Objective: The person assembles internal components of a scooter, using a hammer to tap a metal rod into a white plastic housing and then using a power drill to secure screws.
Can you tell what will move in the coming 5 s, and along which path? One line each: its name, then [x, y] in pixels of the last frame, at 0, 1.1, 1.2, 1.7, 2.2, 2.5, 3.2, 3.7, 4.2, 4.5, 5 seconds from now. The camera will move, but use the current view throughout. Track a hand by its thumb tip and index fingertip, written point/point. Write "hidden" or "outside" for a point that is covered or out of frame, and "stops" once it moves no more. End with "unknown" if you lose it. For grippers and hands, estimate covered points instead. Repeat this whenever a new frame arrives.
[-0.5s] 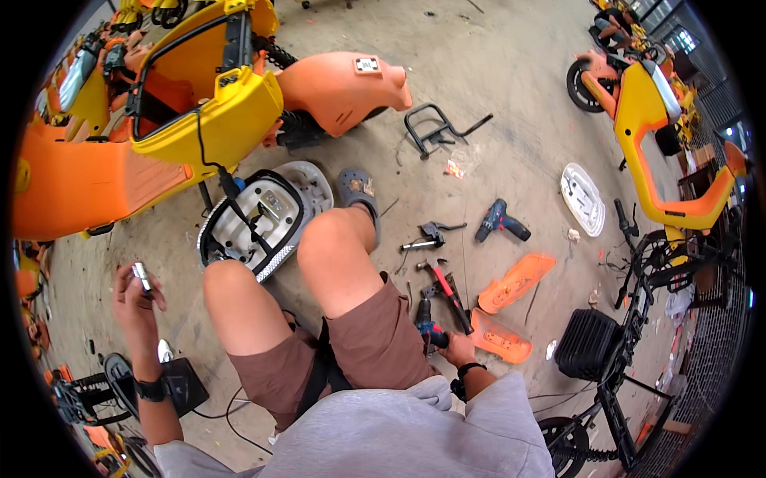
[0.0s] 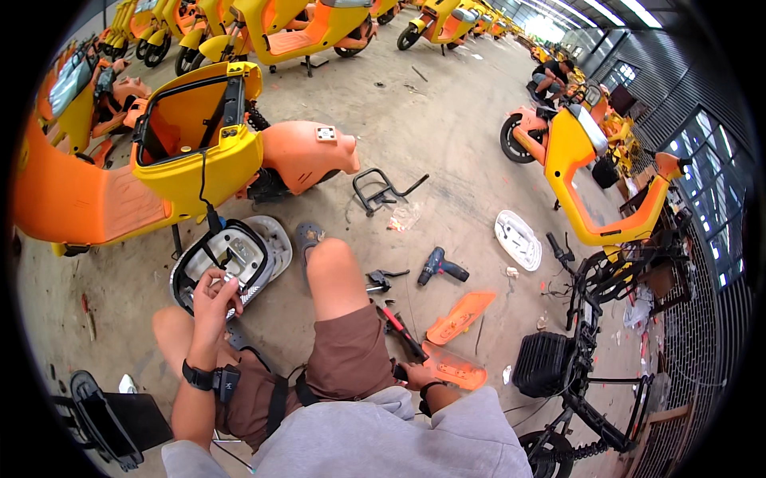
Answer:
silver metal socket: [227, 281] [267, 290] [268, 289] [233, 275] [215, 274] [212, 273] [237, 294] [239, 296] [231, 278] [233, 277] [273, 251]
blue and black cordless drill: [401, 372] [386, 355] stops
left hand: [233, 279]/[227, 278] [272, 320]/[270, 312] [275, 320]/[272, 311] [239, 296]/[238, 284] [228, 303]/[227, 293] [250, 322]/[243, 320] [186, 282]/[206, 300] [178, 284]/[199, 311] [187, 283]/[204, 305] [197, 291]/[211, 308] [208, 294]/[212, 305]
right hand: [402, 383]/[401, 366] [363, 303]/[354, 299] [311, 311]/[302, 298] [275, 275]/[260, 284] [268, 276]/[256, 283] [257, 299]/[257, 287] [238, 323]/[232, 296] [240, 328]/[233, 301] [244, 319]/[236, 290] [246, 312]/[242, 295] [278, 260]/[272, 262]

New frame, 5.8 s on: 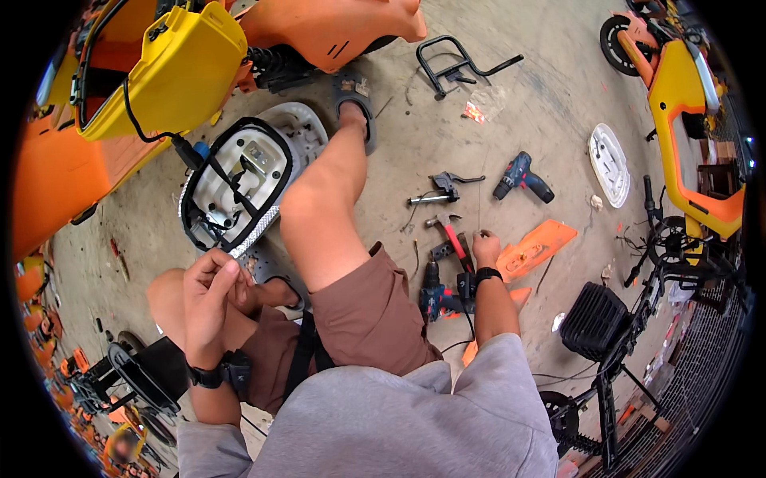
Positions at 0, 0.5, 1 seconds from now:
left hand: [230, 260]/[236, 276] [226, 254]/[232, 267] [267, 255]/[269, 266]
right hand: [478, 234]/[483, 231] [447, 312]/[447, 307] [442, 304]/[441, 309]

